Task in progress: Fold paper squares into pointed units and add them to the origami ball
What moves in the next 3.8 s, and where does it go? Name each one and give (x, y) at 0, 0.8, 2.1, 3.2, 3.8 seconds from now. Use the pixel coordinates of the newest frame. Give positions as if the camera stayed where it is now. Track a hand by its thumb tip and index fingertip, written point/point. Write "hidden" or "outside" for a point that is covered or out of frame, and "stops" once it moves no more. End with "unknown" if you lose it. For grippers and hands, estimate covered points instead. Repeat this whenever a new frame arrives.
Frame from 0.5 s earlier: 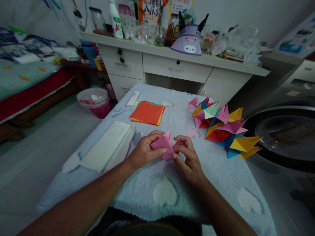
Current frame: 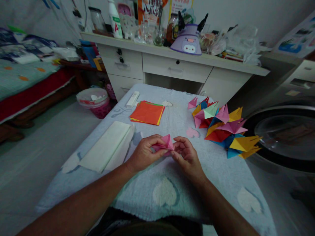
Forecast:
left hand: (168, 150)/(166, 150) (169, 154)/(167, 132) (167, 145)/(164, 130) (166, 143)/(163, 144) (166, 148)/(167, 137)
right hand: (172, 152)/(173, 143) (173, 148)/(173, 151) (181, 143)/(182, 150) (175, 150)/(173, 141) (174, 146)/(175, 151)

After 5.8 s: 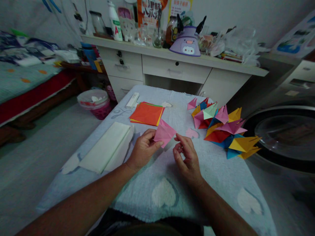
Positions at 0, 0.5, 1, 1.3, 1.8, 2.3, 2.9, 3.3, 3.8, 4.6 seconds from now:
pink folded origami paper: (165, 133) (165, 133) (165, 135) (165, 139) (165, 144) (169, 141) (168, 139) (167, 143) (170, 154) (168, 147)
left hand: (164, 141)/(164, 139) (164, 141)/(165, 137) (164, 144)/(166, 141) (165, 145)/(167, 141) (164, 148)/(167, 145) (168, 151)/(169, 148) (168, 149)/(165, 140) (168, 150)/(165, 149) (170, 160)/(164, 161) (167, 152)/(168, 150)
right hand: (176, 151)/(175, 136) (175, 151)/(174, 135) (174, 154)/(173, 137) (174, 154)/(172, 137) (174, 153)/(169, 141) (176, 151)/(169, 147) (174, 148)/(174, 152) (173, 151)/(178, 141) (174, 148)/(175, 156) (176, 152)/(175, 145)

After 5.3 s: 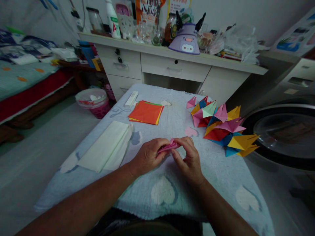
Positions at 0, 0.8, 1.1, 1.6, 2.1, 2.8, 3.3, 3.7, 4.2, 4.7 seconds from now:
pink folded origami paper: (168, 146) (167, 148) (167, 147) (165, 136) (162, 135) (163, 135) (163, 135) (163, 136) (166, 142) (166, 141)
left hand: (167, 151)/(169, 145) (168, 152)/(166, 145) (166, 151)/(167, 145) (165, 145)/(165, 145) (163, 139)/(164, 138) (164, 140)/(165, 137) (164, 143)/(165, 140) (162, 145)/(162, 145) (165, 150)/(166, 150) (165, 149)/(165, 149)
right hand: (173, 150)/(172, 142) (174, 152)/(173, 148) (174, 152)/(172, 149) (182, 148)/(184, 138) (175, 152)/(172, 137) (174, 154)/(173, 135) (171, 157)/(170, 137) (170, 157)/(168, 139) (173, 153)/(167, 150) (174, 150)/(174, 152)

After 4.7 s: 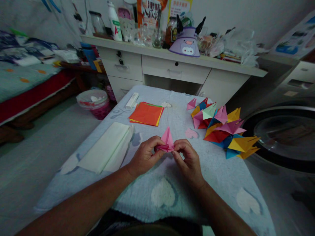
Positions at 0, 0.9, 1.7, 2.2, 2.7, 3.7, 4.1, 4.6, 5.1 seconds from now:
pink folded origami paper: (167, 142) (169, 154) (168, 144) (171, 156) (170, 159) (172, 157) (172, 157) (173, 157) (171, 159)
left hand: (165, 150)/(165, 151) (171, 161)/(163, 162) (166, 143)/(164, 145) (167, 155)/(168, 155) (165, 156)/(164, 155) (169, 162)/(172, 162) (168, 163)/(170, 164) (169, 163)/(169, 164) (169, 166)/(166, 156)
right hand: (174, 152)/(174, 154) (173, 151)/(174, 154) (180, 143)/(178, 147) (180, 142)/(180, 147) (171, 149)/(177, 138) (174, 153)/(183, 133) (174, 153)/(182, 133) (178, 145)/(180, 137) (176, 154)/(177, 151)

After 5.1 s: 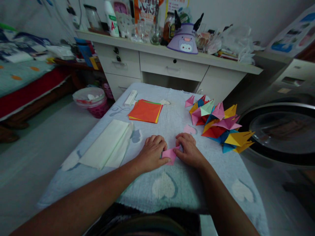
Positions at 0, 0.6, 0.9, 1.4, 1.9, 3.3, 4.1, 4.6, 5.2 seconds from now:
pink folded origami paper: (170, 155) (170, 144) (169, 145) (169, 147) (168, 147) (167, 146) stops
left hand: (168, 161)/(165, 152) (166, 147)/(166, 141) (165, 146)/(166, 142) (164, 143)/(164, 141) (164, 142)/(168, 141) (163, 141)/(167, 138) (166, 150)/(166, 149) (164, 148)/(167, 149) (167, 144)/(169, 144)
right hand: (175, 150)/(176, 147) (177, 143)/(176, 146) (173, 146)/(172, 145) (173, 143)/(175, 140) (173, 145)/(173, 142) (173, 143)/(172, 143) (174, 145)/(175, 142) (169, 146)/(173, 145) (169, 145)/(168, 144)

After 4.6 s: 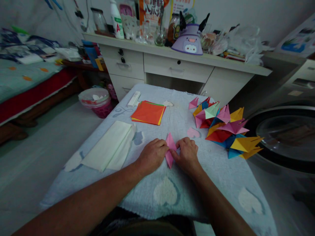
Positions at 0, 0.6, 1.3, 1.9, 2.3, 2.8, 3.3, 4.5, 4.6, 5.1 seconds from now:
left hand: (167, 151)/(169, 152) (169, 148)/(172, 148) (168, 145)/(167, 139) (162, 146)/(168, 146) (163, 147)/(168, 147) (162, 146)/(168, 147) (165, 144)/(166, 147) (167, 147)/(164, 142) (167, 147)/(164, 142) (167, 147)/(168, 138)
right hand: (172, 149)/(176, 148) (172, 149)/(171, 147) (174, 145)/(177, 142) (178, 152)/(172, 146) (176, 153)/(170, 147) (174, 153)/(170, 147) (175, 146)/(173, 143) (171, 147)/(174, 144) stops

